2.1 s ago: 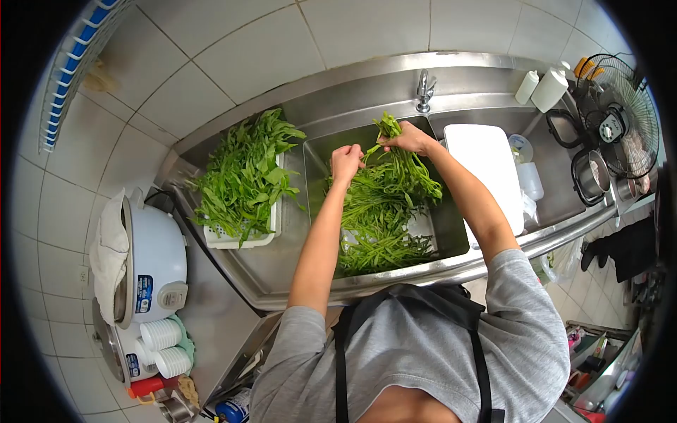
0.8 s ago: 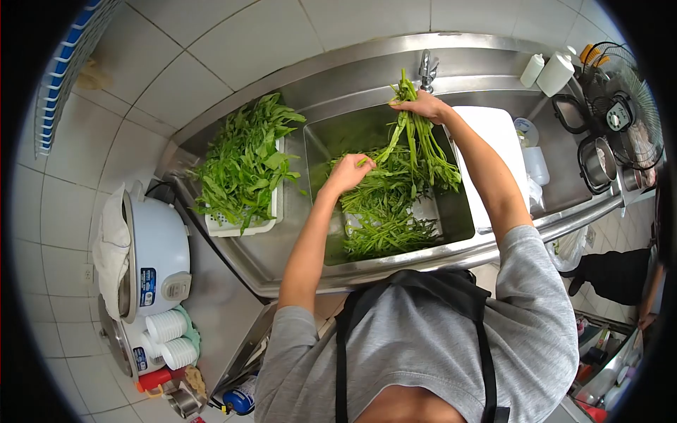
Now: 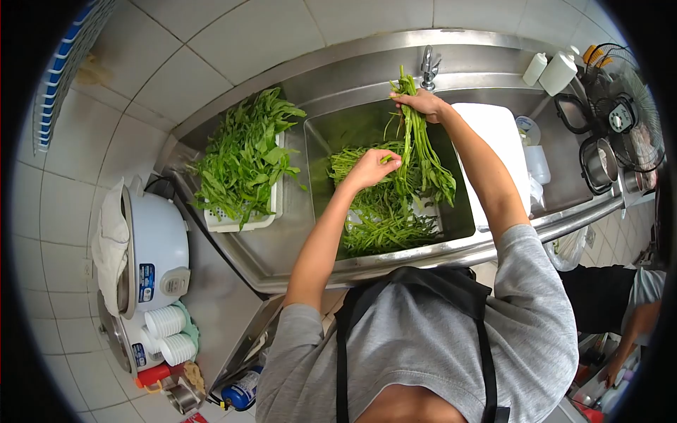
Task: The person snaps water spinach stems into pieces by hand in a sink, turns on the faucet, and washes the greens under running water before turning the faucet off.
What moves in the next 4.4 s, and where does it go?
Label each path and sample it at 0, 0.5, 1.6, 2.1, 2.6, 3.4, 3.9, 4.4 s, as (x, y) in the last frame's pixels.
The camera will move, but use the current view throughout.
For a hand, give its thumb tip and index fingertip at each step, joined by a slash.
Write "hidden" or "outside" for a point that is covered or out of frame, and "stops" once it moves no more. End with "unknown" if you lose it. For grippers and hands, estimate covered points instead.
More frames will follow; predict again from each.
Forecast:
bunch of water spinach stems: (419, 142) (416, 141) (410, 150) (405, 150) (397, 149) (406, 148) (403, 148) (409, 142)
left hand: (399, 163)/(396, 162) (382, 157)/(377, 164) (383, 158)/(383, 166) (379, 156)/(381, 161) (370, 150)/(374, 155) (339, 160)/(345, 168) (384, 165)/(378, 166) (367, 155)/(371, 160)
right hand: (390, 96)/(398, 105) (388, 102)/(400, 112) (384, 110)/(396, 120) (378, 110)/(389, 120) (376, 109)/(388, 120) (389, 100)/(399, 111) stops

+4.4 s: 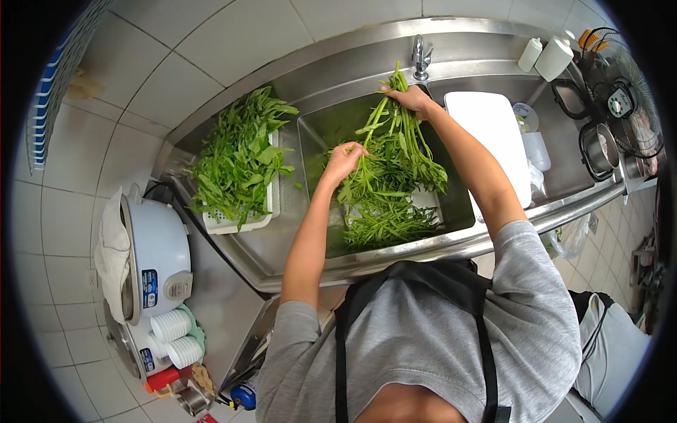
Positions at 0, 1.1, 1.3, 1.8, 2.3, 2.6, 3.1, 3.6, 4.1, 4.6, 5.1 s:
bunch of water spinach stems: (403, 134) (408, 140) (418, 137) (396, 133) (390, 137) (394, 133) (396, 135) (399, 133) (404, 128) (392, 142) (413, 147)
left hand: (361, 149)/(365, 154) (350, 148)/(345, 150) (358, 191)/(348, 185) (385, 164)/(378, 160) (370, 154)/(363, 155) (369, 164)/(362, 161) (368, 151)/(359, 148) (364, 145)/(363, 148) (327, 152)/(334, 155) (366, 142)/(357, 144) (359, 180)/(351, 178)
right hand: (380, 89)/(389, 101) (385, 127)/(383, 126) (393, 111)/(394, 114) (386, 107)/(386, 110) (366, 104)/(374, 105) (364, 97)/(383, 105) (373, 88)/(392, 98) (379, 85)/(392, 98) (385, 87)/(397, 97) (358, 110)/(369, 118) (389, 117)/(396, 122)

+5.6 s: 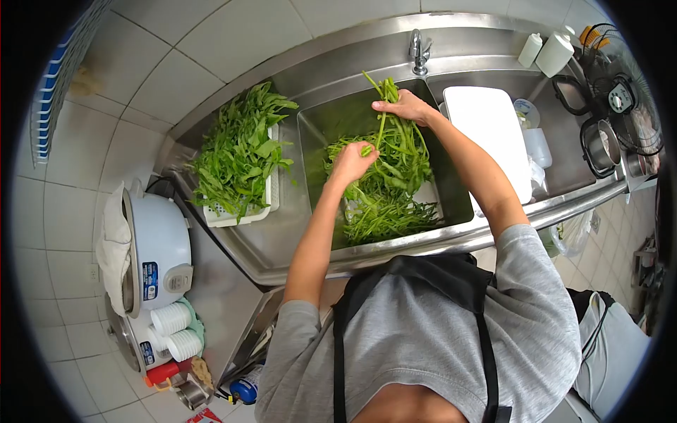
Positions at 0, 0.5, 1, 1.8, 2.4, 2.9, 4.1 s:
bunch of water spinach stems: (399, 133) (400, 133) (402, 132) (394, 131) (394, 136) (414, 134) (414, 135)
left hand: (378, 154)/(372, 152) (374, 146)/(367, 147) (335, 148)/(334, 149) (323, 141)/(329, 148) (347, 141)/(345, 146) (383, 166)/(378, 159) (381, 175)/(377, 177)
right hand: (373, 107)/(384, 111) (370, 94)/(380, 104) (381, 74)/(383, 89) (366, 92)/(373, 103) (373, 118)/(378, 120) (401, 102)/(405, 107) (373, 104)/(390, 116)

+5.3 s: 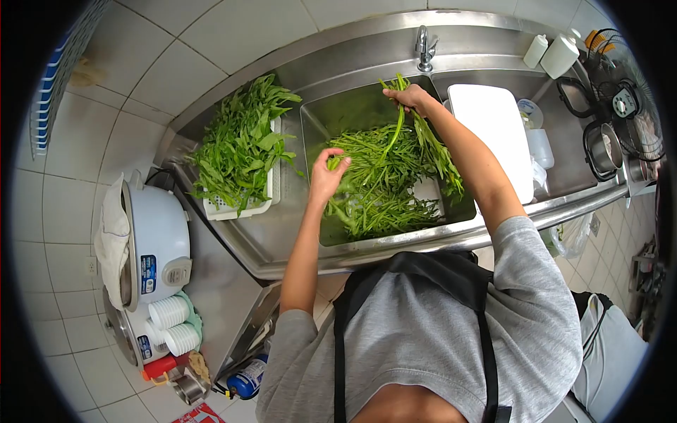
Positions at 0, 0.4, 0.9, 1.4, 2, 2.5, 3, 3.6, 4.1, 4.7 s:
bunch of water spinach stems: (421, 129) (419, 128) (421, 128) (416, 127) (415, 132) (406, 129) (400, 119) (417, 116) (409, 116) (404, 117)
left hand: (349, 158)/(341, 152) (375, 170)/(366, 168) (362, 167)/(363, 170) (352, 161)/(352, 168) (374, 149)/(368, 146) (365, 136)/(369, 145) (350, 141)/(355, 148) (364, 183)/(354, 180) (397, 164)/(392, 159) (387, 148)/(388, 155)
right hand: (382, 92)/(397, 106) (380, 91)/(396, 104) (384, 90)/(400, 103) (386, 86)/(403, 99) (382, 97)/(399, 108) (374, 85)/(388, 102) (371, 78)/(380, 96) (403, 71)/(408, 82) (405, 69)/(414, 82) (392, 79)/(397, 87)

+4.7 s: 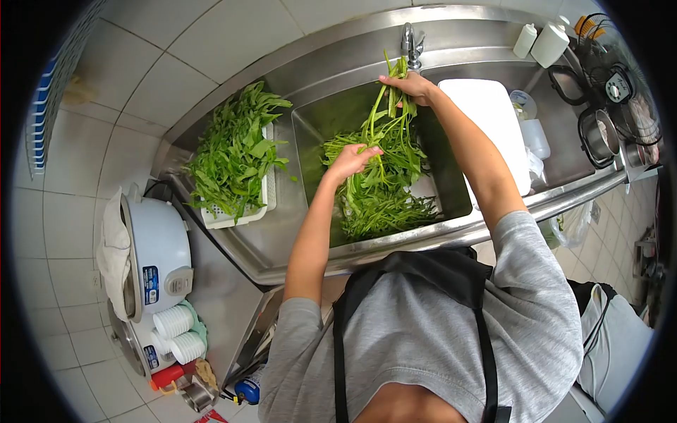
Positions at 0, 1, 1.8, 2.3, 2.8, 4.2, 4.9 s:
bunch of water spinach stems: (394, 116) (383, 109) (396, 108) (395, 108) (391, 106) (378, 110) (391, 146)
left hand: (378, 148)/(380, 155) (369, 150)/(365, 154) (336, 150)/(344, 161) (342, 151)/(347, 162) (342, 152)/(351, 162) (331, 144)/(339, 148) (339, 162)/(335, 172)
right hand: (379, 78)/(385, 86) (378, 65)/(385, 74) (379, 85)/(386, 86) (376, 85)/(384, 87) (374, 79)/(381, 85) (358, 78)/(374, 81) (366, 127)/(371, 131)

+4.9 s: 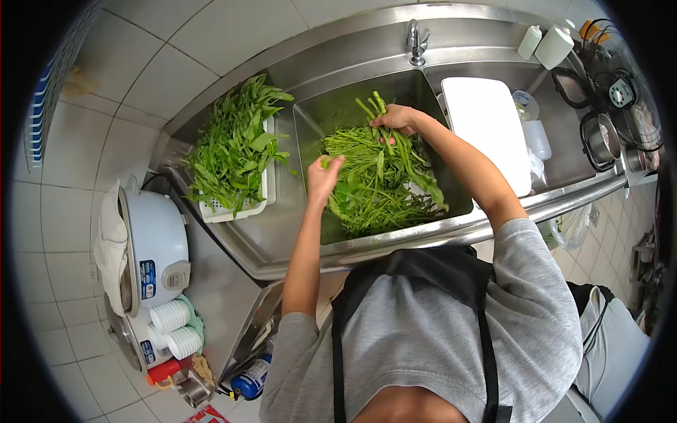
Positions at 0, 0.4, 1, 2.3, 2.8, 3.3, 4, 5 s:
bunch of water spinach stems: (394, 143) (390, 137) (390, 129) (373, 120) (388, 116) (389, 115) hidden hidden
left hand: (341, 157)/(337, 167) (393, 164)/(384, 162) (359, 145)/(346, 141) (340, 137)/(342, 140) (321, 147)/(329, 150) (325, 145)/(331, 150) (348, 181)/(340, 174) (358, 160)/(352, 164)
right hand: (369, 122)/(374, 127) (371, 109)/(377, 114) (367, 104)/(390, 111) (358, 99)/(371, 110) (373, 86)/(380, 99) (371, 89)/(372, 101) (400, 197)/(404, 186) (390, 113)/(393, 115)

